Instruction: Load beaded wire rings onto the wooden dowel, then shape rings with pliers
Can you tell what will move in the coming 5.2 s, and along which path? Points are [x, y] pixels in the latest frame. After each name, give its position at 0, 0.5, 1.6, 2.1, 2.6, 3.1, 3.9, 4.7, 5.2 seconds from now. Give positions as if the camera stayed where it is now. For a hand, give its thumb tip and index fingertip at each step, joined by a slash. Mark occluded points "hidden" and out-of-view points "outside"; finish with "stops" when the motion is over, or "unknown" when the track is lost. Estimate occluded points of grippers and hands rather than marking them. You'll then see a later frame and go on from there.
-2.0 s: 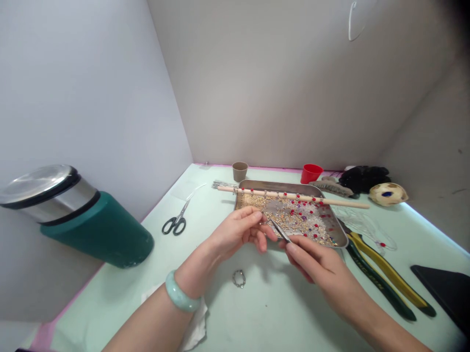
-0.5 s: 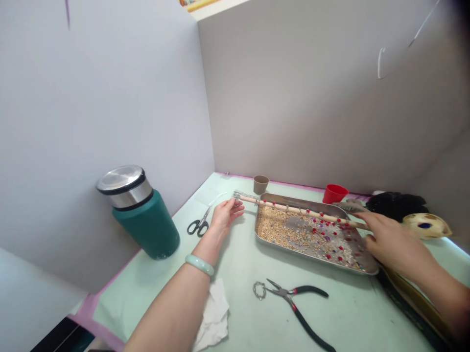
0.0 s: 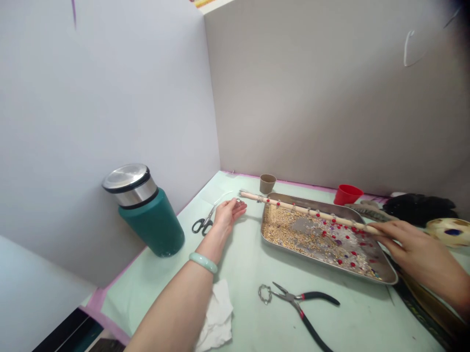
wooden dowel with beaded rings: [305, 210] [302, 216] [307, 214] [313, 219] [314, 220] [314, 214] stops
left hand: [237, 197]/[237, 202] [238, 197]/[238, 198] [248, 204]/[246, 193] [256, 213]/[261, 204] [260, 213]/[261, 204] [255, 209]/[255, 193] [253, 212]/[257, 197] [254, 211]/[252, 194] [255, 211]/[255, 194]
right hand: [375, 234]/[367, 228] [371, 238]/[360, 232] [375, 238]/[362, 229] [381, 238]/[367, 229] [378, 239]/[364, 229] [382, 237]/[369, 228] [382, 233]/[368, 223] [384, 237]/[378, 232] [388, 239]/[375, 227]

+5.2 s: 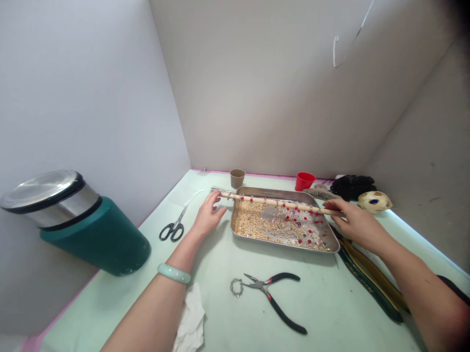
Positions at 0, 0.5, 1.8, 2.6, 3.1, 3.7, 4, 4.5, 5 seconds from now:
right hand: [333, 215]/[324, 206] [311, 202]/[304, 200] [280, 205]/[278, 202] [333, 201]/[328, 197] unknown

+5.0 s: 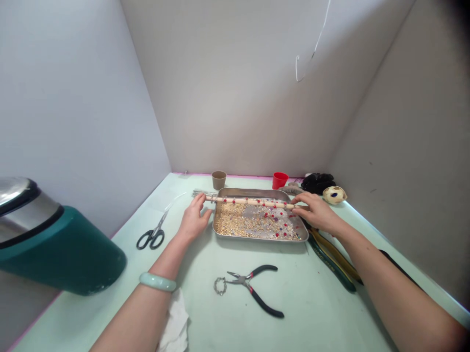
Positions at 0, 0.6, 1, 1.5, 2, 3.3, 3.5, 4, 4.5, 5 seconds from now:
left hand: [211, 209]/[209, 195] [204, 201]/[203, 200] stops
right hand: [294, 208]/[291, 205] [290, 211]/[287, 206] [290, 209]/[287, 209] [287, 200]/[284, 203] [270, 206]/[271, 202] [258, 206]/[259, 199] [259, 206]/[258, 200] [255, 206]/[254, 198] [244, 205]/[243, 199] [255, 206]/[254, 197]

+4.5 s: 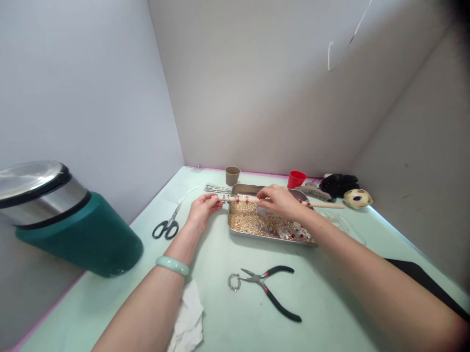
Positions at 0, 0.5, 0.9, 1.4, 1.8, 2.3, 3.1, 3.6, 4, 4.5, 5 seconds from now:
right hand: [259, 202]/[258, 197] [271, 204]/[270, 195] [269, 207]/[268, 201] [269, 207]/[269, 198] [248, 205]/[248, 195] [248, 203]/[248, 197] [240, 202]/[239, 195] [235, 203]/[234, 195] [256, 192]/[254, 187] [324, 199]/[317, 198] [340, 200]/[336, 199]

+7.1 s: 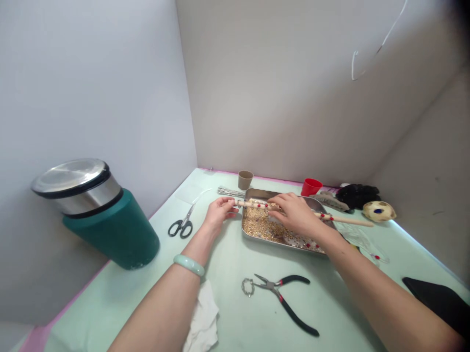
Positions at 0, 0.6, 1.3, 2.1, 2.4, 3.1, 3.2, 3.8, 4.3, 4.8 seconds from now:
beaded wire ring: [248, 287] [248, 287] [246, 289] [274, 245] [284, 237] [289, 244] [290, 244] hidden hidden hidden
left hand: [236, 202]/[234, 201] [235, 201]/[233, 201] [228, 195]/[229, 200] [227, 194]/[228, 195] [265, 214]/[267, 212] [293, 244]/[286, 246] [291, 247]/[285, 248] [238, 203]/[237, 203] [226, 201]/[231, 199] [262, 226]/[269, 229]
right hand: [270, 210]/[267, 205] [242, 205]/[243, 199] [249, 296]/[249, 293] [279, 255]/[277, 237] [287, 251]/[291, 229] [293, 255]/[299, 230] [294, 256]/[294, 237] [292, 307]/[284, 293] [289, 301]/[284, 293] [289, 298]/[285, 291]

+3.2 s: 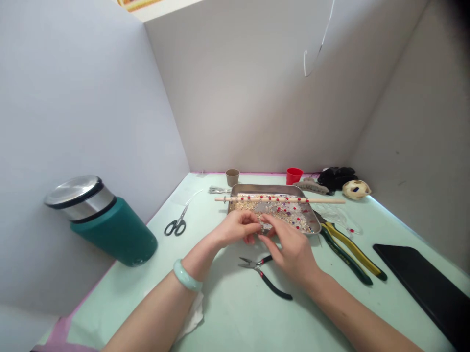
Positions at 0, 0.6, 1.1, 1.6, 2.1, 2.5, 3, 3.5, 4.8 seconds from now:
wooden dowel with beaded rings: [278, 200] [281, 199] [281, 201] [281, 206] [287, 204] [275, 205] [275, 201] [274, 199] [274, 166]
left hand: [263, 228]/[261, 230] [221, 198]/[221, 198] [213, 198]/[218, 196] [244, 215]/[251, 218] [235, 206]/[243, 203] [207, 203]/[211, 198] [220, 198]/[221, 196] [219, 196]/[220, 199] [217, 196]/[220, 200]
right hand: [266, 235]/[264, 219] [268, 278]/[262, 268] [266, 274]/[262, 268] [266, 271]/[263, 266] [290, 233]/[286, 222] [326, 207]/[319, 204] [318, 201]/[312, 200] [313, 199]/[309, 198] [299, 166]/[298, 163]

